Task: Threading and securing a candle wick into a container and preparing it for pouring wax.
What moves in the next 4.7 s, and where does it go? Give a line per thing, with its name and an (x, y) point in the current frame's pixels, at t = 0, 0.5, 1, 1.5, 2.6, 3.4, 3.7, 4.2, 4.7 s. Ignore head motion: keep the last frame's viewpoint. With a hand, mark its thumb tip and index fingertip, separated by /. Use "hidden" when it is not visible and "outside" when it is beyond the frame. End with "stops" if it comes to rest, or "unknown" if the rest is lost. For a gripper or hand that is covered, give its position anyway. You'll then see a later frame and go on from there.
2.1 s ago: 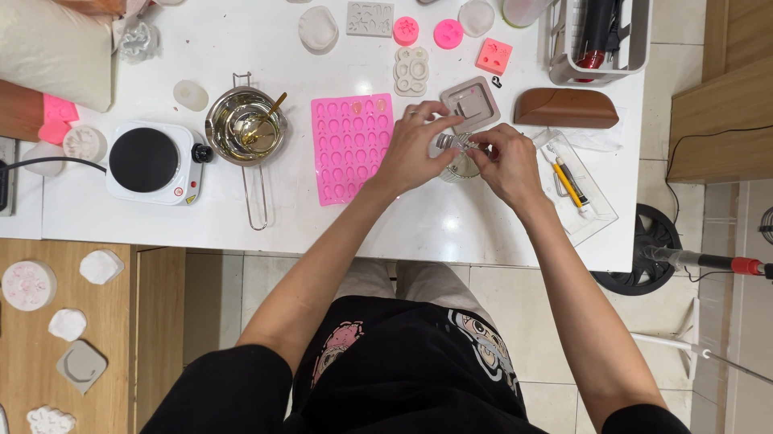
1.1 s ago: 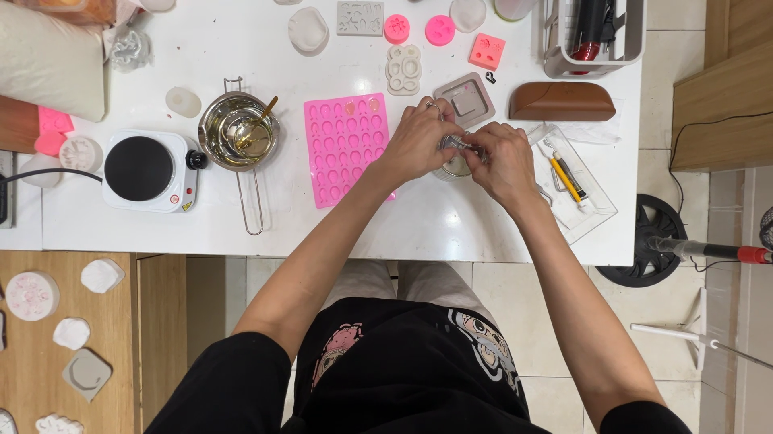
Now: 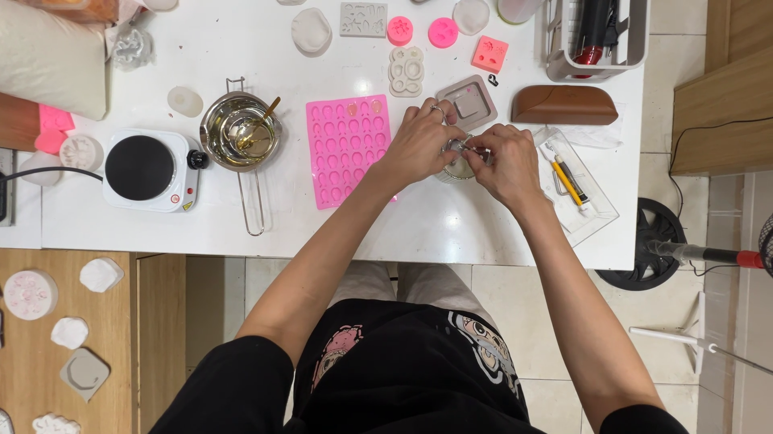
right hand: (467, 155)/(469, 149) (469, 153)/(469, 151) (470, 153)/(469, 151) (468, 156)/(468, 149) (485, 175)/(485, 153) (481, 176)/(482, 153) (482, 178)/(486, 152) (482, 181)/(487, 154) (482, 182)/(489, 147)

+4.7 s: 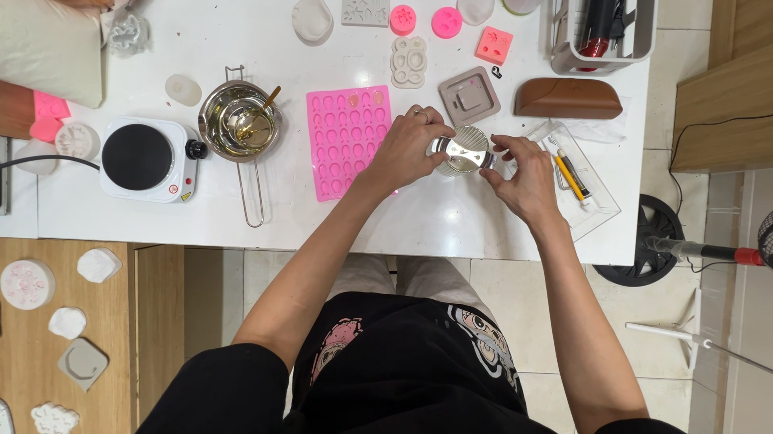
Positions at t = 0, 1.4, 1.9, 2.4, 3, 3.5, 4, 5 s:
steel melting pot with wire handle: (239, 121) (239, 121) (239, 121) (239, 121) (239, 121) (247, 119) (274, 93) (465, 72)
small gold spoon: (261, 111) (261, 111) (261, 111) (261, 111) (261, 111) (261, 111) (299, 88) (492, 98)
left hand: (443, 158)/(450, 139) (441, 157)/(448, 138) (434, 157)/(439, 136) (435, 157)/(440, 136) (242, 185)/(222, 174) (243, 165)/(276, 165) (257, 153)/(289, 159) (411, 112)/(407, 135)
right hand: (484, 176)/(492, 141) (487, 174)/(493, 149) (489, 175)/(494, 149) (487, 173)/(495, 145) (575, 190)/(589, 170) (521, 186)/(525, 170) (489, 171)/(494, 151) (532, 104)/(529, 93)

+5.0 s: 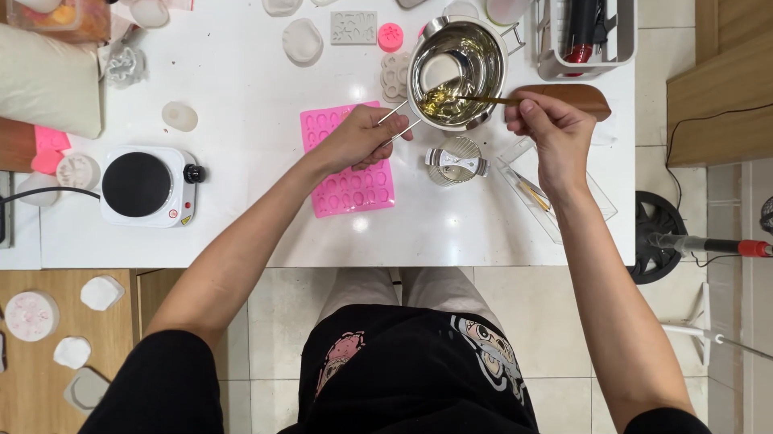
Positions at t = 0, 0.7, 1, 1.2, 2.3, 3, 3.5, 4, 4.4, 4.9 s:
steel melting pot with wire handle: (457, 75) (461, 92) (463, 93) (463, 92) (468, 94) (472, 100) (473, 103) (476, 104) stops
small gold spoon: (486, 99) (504, 101) (502, 108) (504, 106) (509, 112) (513, 116) stops
left hand: (407, 116)/(404, 139) (403, 135)/(398, 144) (404, 135)/(397, 145) (404, 135)/(397, 145) (403, 127)/(391, 136) (407, 132)/(395, 136) stops
right hand: (524, 102)/(521, 91) (558, 109)/(552, 99) (558, 115)/(552, 106) (561, 115)/(555, 105) (560, 119)/(553, 109) (560, 121)/(554, 114) (561, 123)/(554, 115) stops

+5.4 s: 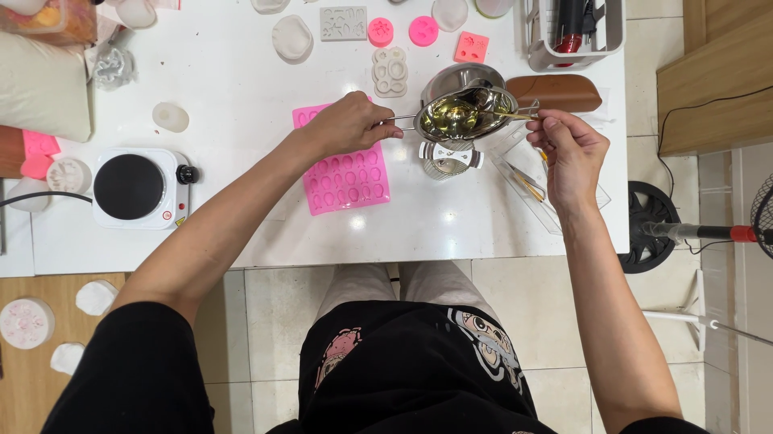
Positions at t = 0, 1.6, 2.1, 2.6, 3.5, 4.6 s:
right hand: (548, 120)/(543, 109) (548, 120)/(542, 108) (548, 120)/(542, 109) (548, 121)/(543, 109) (552, 125)/(546, 114) (576, 136)/(568, 126)

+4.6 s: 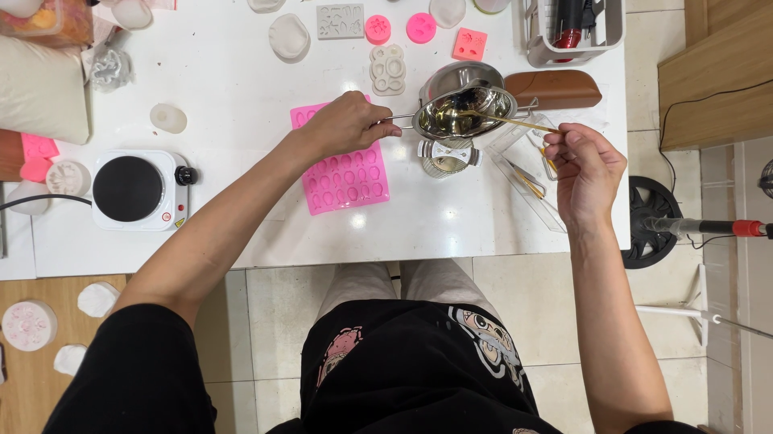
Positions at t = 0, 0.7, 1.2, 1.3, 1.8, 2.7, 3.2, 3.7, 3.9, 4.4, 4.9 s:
steel melting pot with wire handle: (465, 102) (464, 102) (464, 98) (464, 96) (463, 90) (465, 87) (462, 81) (459, 81) (461, 82) (463, 100) (466, 103)
small gold spoon: (512, 121) (512, 119) (522, 136) (521, 144) (501, 137) (503, 137) (493, 133) (498, 141) (507, 145) (534, 151) (535, 149)
right hand: (573, 135)/(565, 125) (576, 134)/(569, 123) (586, 142)/(577, 134) (585, 145)/(576, 138) (556, 131)/(548, 126) (558, 131)/(550, 125) (542, 138)/(534, 129) (555, 144)/(546, 136) (562, 146)/(554, 142) (592, 153)/(584, 148) (597, 155)/(587, 148)

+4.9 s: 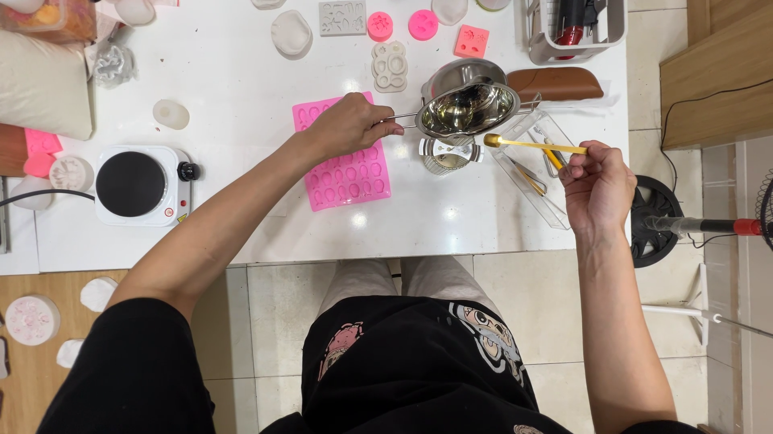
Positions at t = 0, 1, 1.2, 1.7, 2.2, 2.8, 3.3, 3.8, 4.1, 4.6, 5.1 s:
small gold spoon: (536, 145) (537, 148) (538, 148) (539, 149) (541, 151) (507, 133) (503, 138) (512, 145) stops
right hand: (598, 150)/(588, 143) (601, 151)/(592, 144) (603, 152)/(594, 146) (604, 154)/(594, 147) (605, 155)/(596, 148) (519, 156)/(517, 145) (520, 156)/(513, 148) (530, 166)/(525, 156) stops

